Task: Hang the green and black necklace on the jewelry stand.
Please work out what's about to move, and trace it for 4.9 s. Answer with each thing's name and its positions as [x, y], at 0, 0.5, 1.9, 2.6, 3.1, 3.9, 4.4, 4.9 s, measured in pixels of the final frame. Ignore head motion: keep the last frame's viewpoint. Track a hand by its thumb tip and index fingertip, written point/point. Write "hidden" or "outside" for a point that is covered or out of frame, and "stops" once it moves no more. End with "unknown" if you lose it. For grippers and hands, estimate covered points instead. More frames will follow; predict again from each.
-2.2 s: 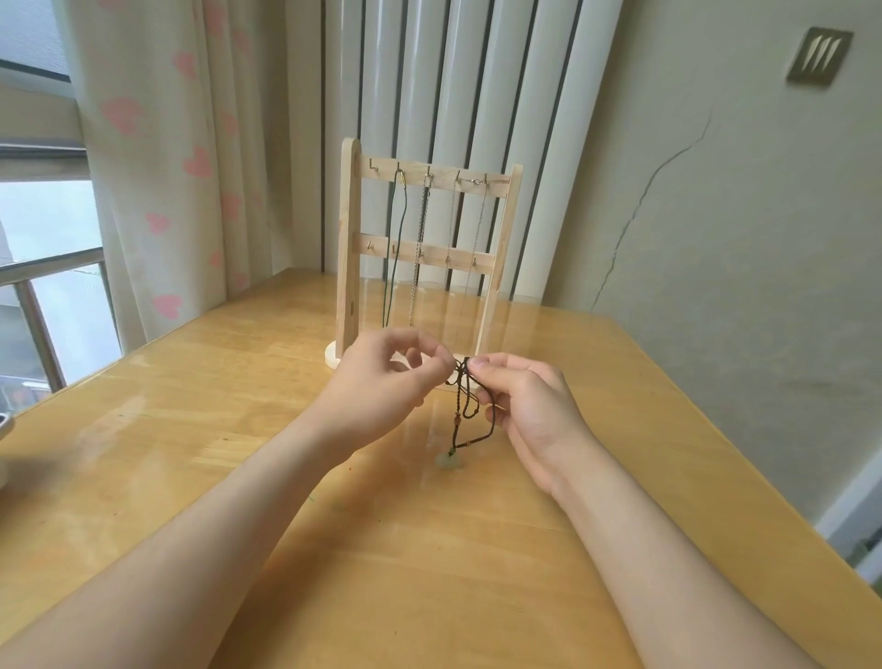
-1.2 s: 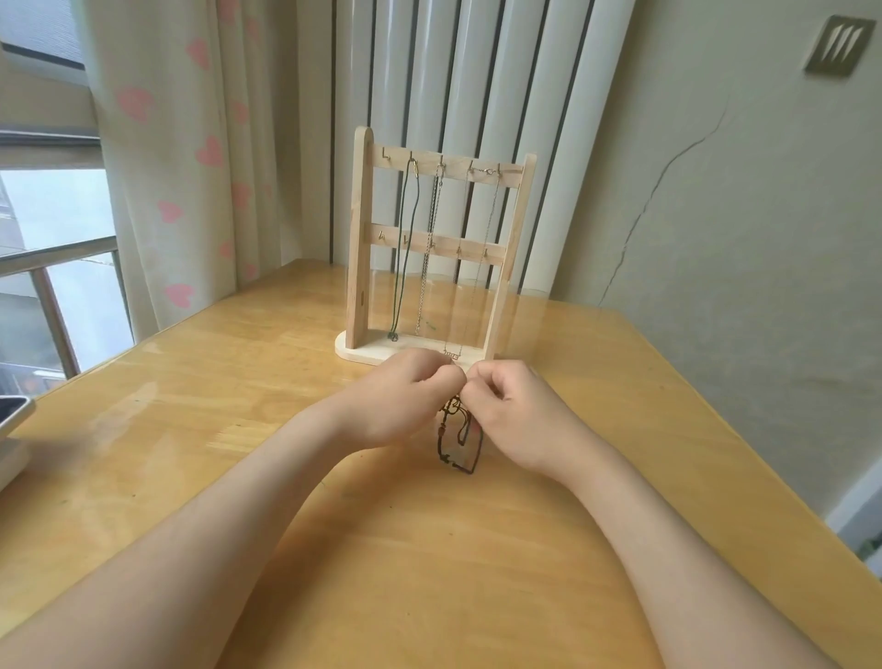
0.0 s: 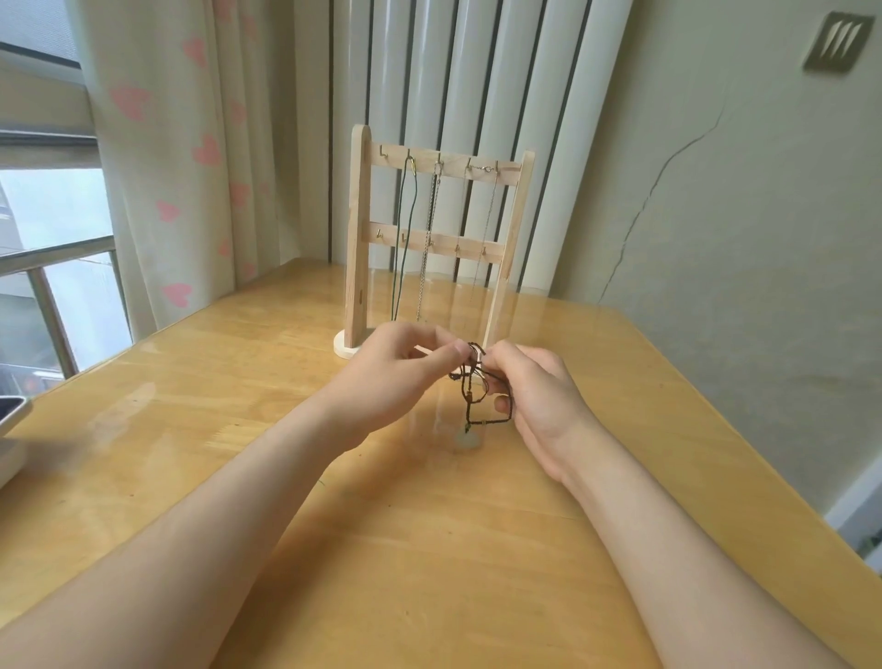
black cord necklace with green pendant: [477, 390] [469, 383] [454, 375] [437, 370] [449, 364] [461, 373] [443, 367] [443, 374]
left hand: [463, 344]/[464, 369] [454, 361]/[447, 380] [444, 369]/[459, 402] [418, 346]/[439, 368] [432, 332]/[450, 365] [462, 366]/[435, 385] [459, 349]/[445, 358] [454, 378]/[433, 390]
right hand: [480, 353]/[481, 372] [493, 350]/[483, 365] [506, 340]/[500, 341] [475, 376]/[458, 369] [462, 356]/[469, 374] [496, 331]/[488, 356] [478, 347]/[481, 351] [464, 381]/[467, 378]

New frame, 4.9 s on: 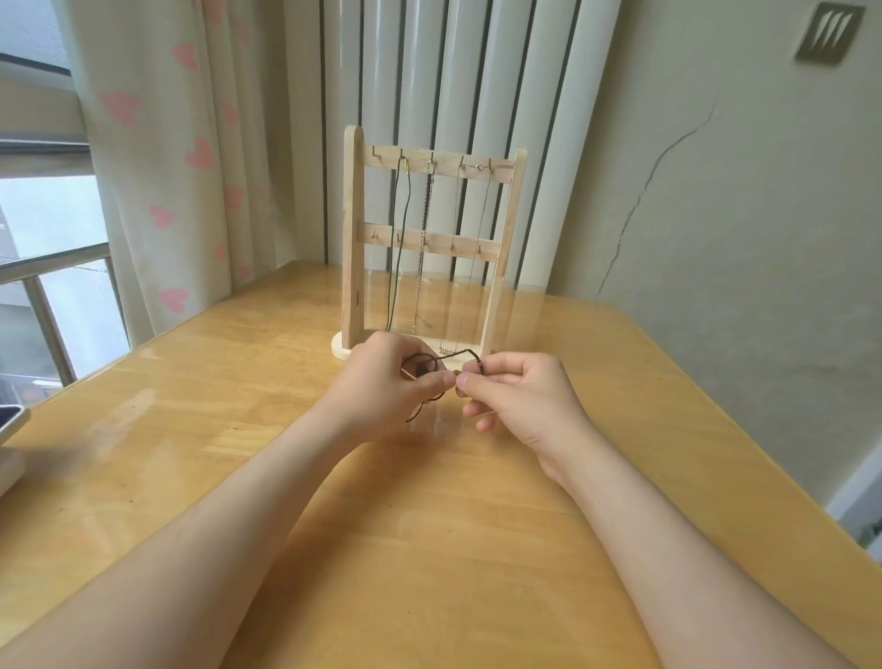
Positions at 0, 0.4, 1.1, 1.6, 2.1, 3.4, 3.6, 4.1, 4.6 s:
black cord necklace with green pendant: [441, 372] [444, 376] [446, 382] [449, 391] [457, 391] [439, 384] [439, 386] [448, 375] [449, 388]
left hand: [452, 377]/[431, 389] [445, 368]/[434, 390] [456, 377]/[450, 385] [458, 370]/[458, 389] [461, 369]/[470, 372] [442, 348]/[448, 372] [448, 354]/[445, 374] [423, 355]/[467, 362] [452, 366]/[466, 365]
right hand: [462, 380]/[466, 376] [461, 372]/[461, 382] [466, 370]/[463, 377] [463, 388]/[475, 400] [468, 381]/[485, 400] [456, 368]/[459, 378] [459, 368]/[463, 379] [468, 361]/[466, 368] [469, 372]/[441, 365]

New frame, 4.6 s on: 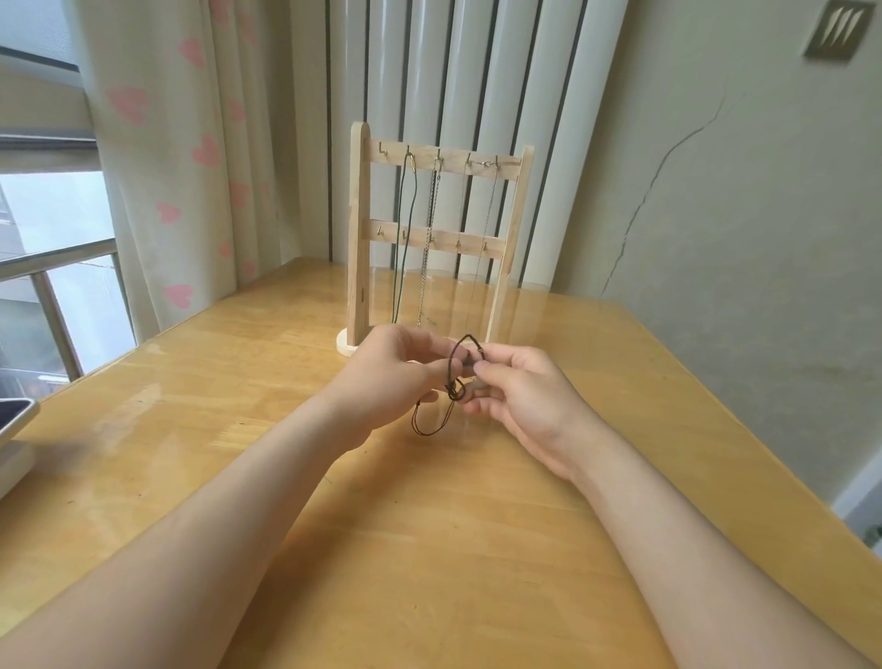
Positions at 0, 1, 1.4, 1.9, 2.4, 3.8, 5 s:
black cord necklace with green pendant: [455, 385] [468, 364] [446, 355] [452, 368] [446, 375] [462, 380] [462, 380]
left hand: [458, 363]/[472, 362] [435, 353]/[465, 333] [407, 344]/[425, 345] [404, 351]/[428, 358] [413, 342]/[444, 354] [440, 356]/[433, 378] [449, 376]/[456, 355]
right hand: [475, 370]/[447, 362] [482, 364]/[471, 368] [479, 358]/[469, 357] [463, 335]/[484, 374] [464, 360]/[460, 383] [480, 354]/[465, 349] [481, 352]/[462, 368]

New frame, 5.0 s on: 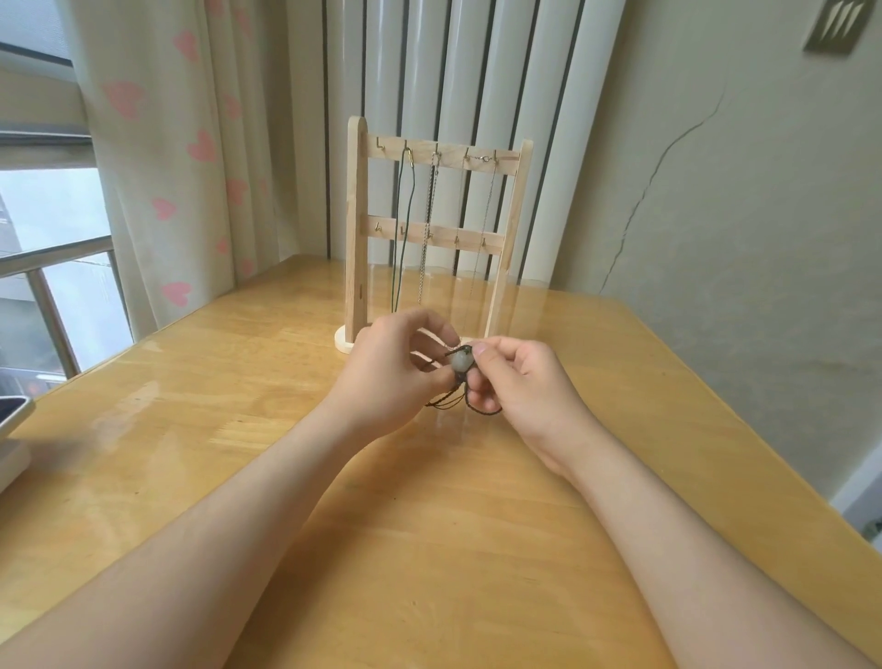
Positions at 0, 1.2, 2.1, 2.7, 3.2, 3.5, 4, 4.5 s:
black cord necklace with green pendant: [460, 377] [455, 376] [458, 392] [454, 390] [429, 366] [448, 362] [447, 383] [449, 393]
left hand: [447, 372]/[454, 351] [446, 374]/[448, 365] [465, 373]/[452, 377] [460, 375]/[452, 380] [404, 349]/[408, 366] [427, 343]/[427, 357] [429, 341]/[440, 332] [429, 356]/[432, 363]
right hand: [479, 348]/[461, 364] [480, 346]/[474, 356] [469, 357]/[468, 358] [463, 369]/[463, 379] [493, 338]/[485, 357] [489, 339]/[501, 336] [470, 358]/[469, 349] [468, 353]/[466, 368]

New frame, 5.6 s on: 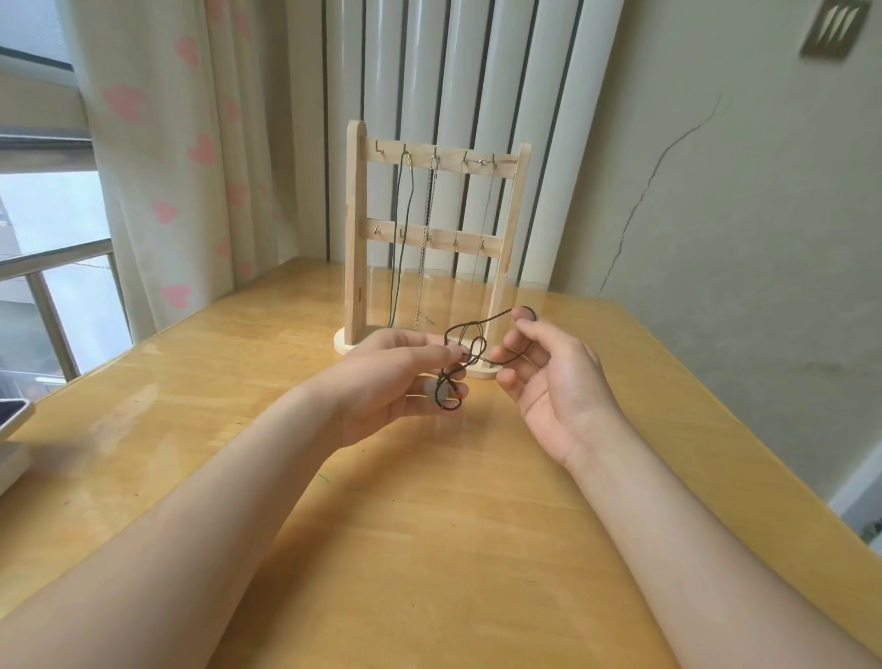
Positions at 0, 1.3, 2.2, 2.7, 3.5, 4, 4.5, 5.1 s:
black cord necklace with green pendant: [460, 361] [447, 356] [435, 361] [444, 379] [446, 381] [461, 378] [447, 386] [449, 396]
left hand: [460, 357]/[468, 363] [427, 341]/[430, 346] [418, 331]/[429, 337] [423, 371]/[449, 368] [421, 319]/[414, 348] [430, 354]/[448, 326] [438, 339]/[445, 358] [452, 353]/[440, 352]
right hand: [513, 327]/[510, 315] [493, 350]/[486, 354] [488, 335]/[475, 348] [510, 318]/[499, 329] [540, 326]/[536, 330] [537, 323]/[533, 320] [511, 346]/[508, 344] [469, 351]/[456, 361]

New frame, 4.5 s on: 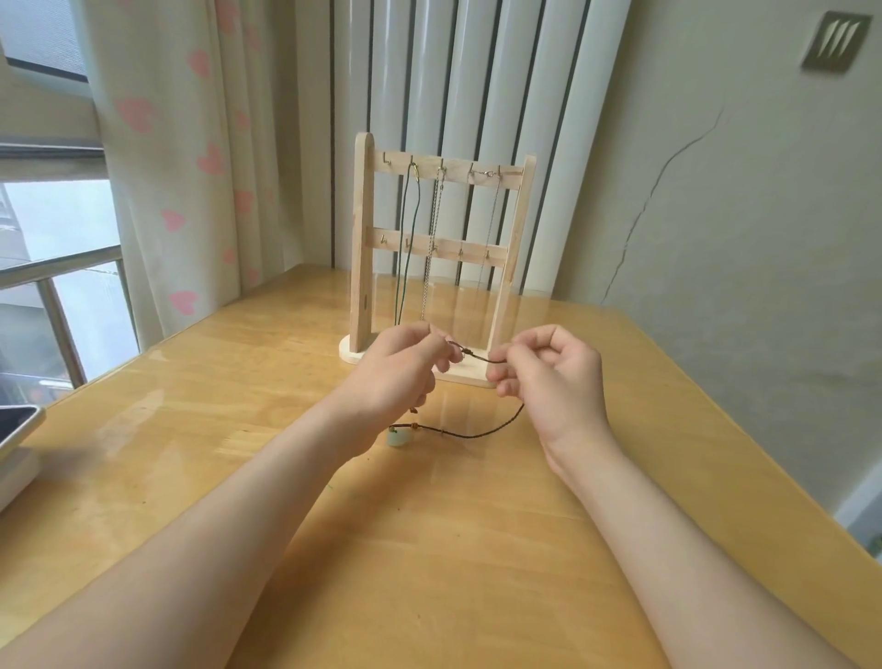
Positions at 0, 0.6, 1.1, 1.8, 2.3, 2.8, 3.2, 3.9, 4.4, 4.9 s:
black cord necklace with green pendant: [452, 396] [455, 406] [458, 410] [457, 407] [455, 409] [450, 404] [434, 395] [419, 395] [418, 395] [426, 387]
left hand: [443, 348]/[451, 368] [457, 362]/[445, 362] [461, 371]/[461, 382] [452, 371]/[452, 384] [458, 372]/[459, 387] [431, 346]/[430, 363] [373, 329]/[385, 339] [335, 347]/[352, 341] [366, 329]/[380, 316] [360, 336]/[391, 308]
right hand: [516, 356]/[514, 354] [474, 360]/[462, 370] [473, 376]/[472, 376] [477, 379]/[466, 372] [474, 383]/[471, 382] [493, 373]/[501, 376] [484, 379]/[494, 388] [525, 367]/[531, 375] [500, 384]/[487, 360] [457, 361]/[456, 374]

